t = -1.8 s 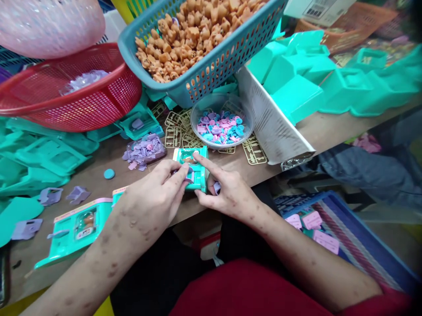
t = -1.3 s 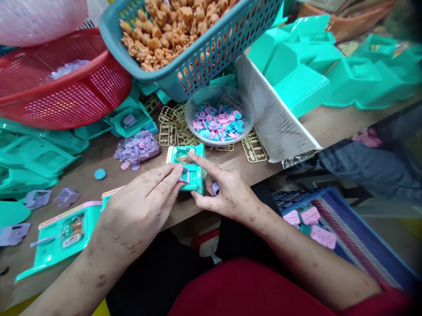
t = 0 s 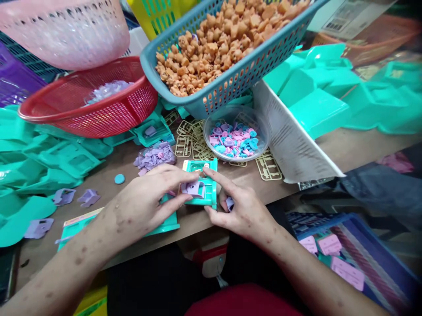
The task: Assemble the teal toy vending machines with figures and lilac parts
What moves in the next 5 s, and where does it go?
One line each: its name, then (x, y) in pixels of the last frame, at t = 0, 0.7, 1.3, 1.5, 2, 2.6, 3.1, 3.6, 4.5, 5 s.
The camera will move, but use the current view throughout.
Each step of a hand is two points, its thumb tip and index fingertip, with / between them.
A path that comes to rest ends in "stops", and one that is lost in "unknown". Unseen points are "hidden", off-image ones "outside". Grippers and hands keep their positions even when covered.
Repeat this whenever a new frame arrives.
left hand: (189, 195)/(199, 177) (181, 198)/(196, 198) (189, 193)/(200, 186) (187, 190)/(199, 194) (187, 195)/(196, 186) (187, 193)/(197, 184) (186, 191)/(194, 183) unknown
right hand: (212, 209)/(205, 169) (211, 208)/(200, 181) (211, 209)/(201, 180) (210, 209)/(199, 182) (210, 208)/(199, 179) (210, 207)/(199, 178) (211, 207)/(198, 179) (211, 208)/(197, 179) (210, 207)/(197, 178) (201, 203)/(194, 182)

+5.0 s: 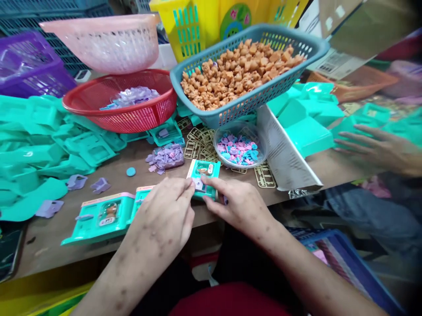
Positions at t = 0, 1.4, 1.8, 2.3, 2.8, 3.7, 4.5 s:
teal toy vending machine: (143, 202) (143, 202) (143, 202) (143, 202) (143, 202) (143, 202) (160, 215)
lilac plastic panel with hole: (226, 200) hidden hidden hidden hidden (119, 304) (130, 218)
left hand: (190, 201)/(198, 184) (188, 197)/(206, 176) (181, 207)/(203, 177) (182, 204)/(194, 179) (186, 195)/(194, 180) (127, 298)/(147, 278) (130, 228)/(147, 209)
right hand: (206, 198)/(201, 180) (204, 203)/(208, 193) (204, 201)/(205, 189) (210, 191)/(200, 174) (210, 194)/(201, 178) (117, 311)/(128, 214) (159, 242)/(157, 217)

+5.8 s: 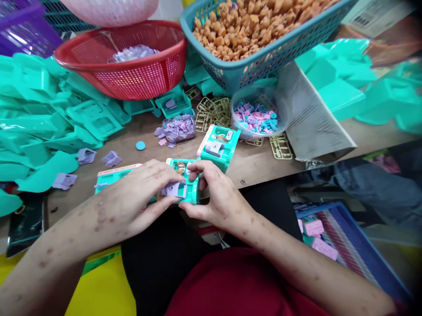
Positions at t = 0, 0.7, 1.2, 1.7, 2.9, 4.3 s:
lilac plastic panel with hole: (171, 189) (178, 189) (178, 186) (181, 186) hidden (175, 184)
left hand: (175, 197)/(185, 187) (181, 196)/(192, 179) (182, 192)/(188, 178) (175, 195)/(188, 178) (169, 198)/(193, 185) (166, 191)/(160, 173)
right hand: (183, 205)/(186, 171) (185, 203)/(185, 171) (185, 198)/(184, 171) (185, 199)/(185, 170) (187, 196)/(185, 170) (189, 199)/(176, 175)

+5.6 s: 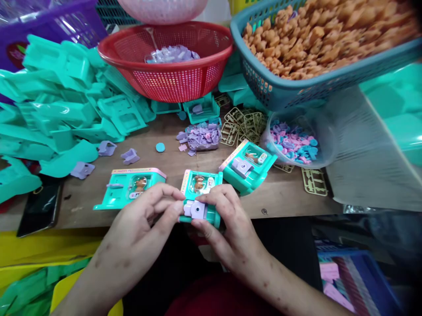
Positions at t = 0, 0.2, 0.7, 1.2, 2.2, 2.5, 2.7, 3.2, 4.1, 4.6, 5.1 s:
teal toy vending machine: (200, 197) (200, 198) (201, 198) (202, 198) (198, 192) (198, 194) (194, 197) (194, 199) (193, 195) stops
lilac plastic panel with hole: (194, 210) (194, 210) (195, 212) (198, 212) (197, 206) (194, 204) (196, 203) (187, 212) (185, 210) stops
left hand: (185, 203)/(182, 199) (180, 203)/(181, 201) (190, 217)/(186, 205) (187, 216)/(184, 203) (188, 218)/(187, 199) (191, 224)/(183, 193) (185, 218)/(184, 190) (179, 221)/(191, 210) (178, 217)/(190, 202) (177, 217)/(190, 201) (183, 214)/(191, 208)
right hand: (196, 221)/(196, 203) (196, 222)/(195, 202) (195, 224)/(195, 203) (197, 222)/(197, 201) (195, 216)/(192, 200) (192, 213)/(190, 197) (196, 212)/(192, 196) (192, 220)/(186, 202) (191, 219)/(187, 202) (198, 214)/(194, 201) (194, 216)/(190, 201)

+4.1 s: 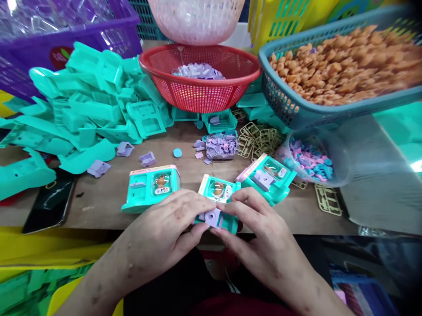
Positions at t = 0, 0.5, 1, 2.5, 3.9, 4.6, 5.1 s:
left hand: (204, 224)/(218, 209) (204, 223)/(219, 208) (210, 221)/(219, 215) (203, 219)/(220, 213) (208, 230)/(226, 223) (203, 222)/(216, 208) (203, 220)/(212, 207)
right hand: (217, 227)/(214, 209) (222, 222)/(221, 208) (218, 224)/(217, 208) (222, 221)/(219, 210) (220, 223)/(224, 217) (224, 229)/(222, 200) (218, 222)/(216, 206)

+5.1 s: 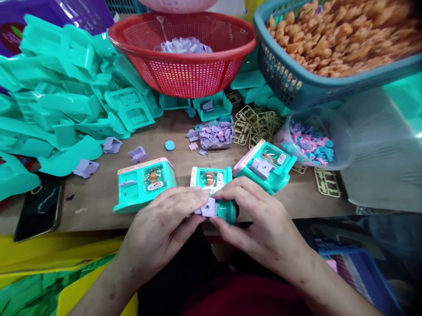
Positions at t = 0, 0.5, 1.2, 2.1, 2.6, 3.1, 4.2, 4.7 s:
lilac plastic panel with hole: (207, 207) (207, 207) (207, 205) (205, 204) (208, 204) (207, 206) (201, 204) (198, 205)
left hand: (200, 216)/(208, 201) (197, 218)/(208, 202) (206, 212)/(211, 199) (214, 203)/(214, 177) (201, 192)/(206, 178) (201, 193)/(206, 178) (192, 194)/(199, 176) (196, 190)/(210, 178)
right hand: (215, 217)/(212, 201) (216, 216)/(212, 201) (217, 220)/(217, 191) (218, 219)/(214, 186) (219, 218)/(213, 198) (218, 220)/(210, 195) (217, 230)/(208, 199) (213, 242)/(206, 213)

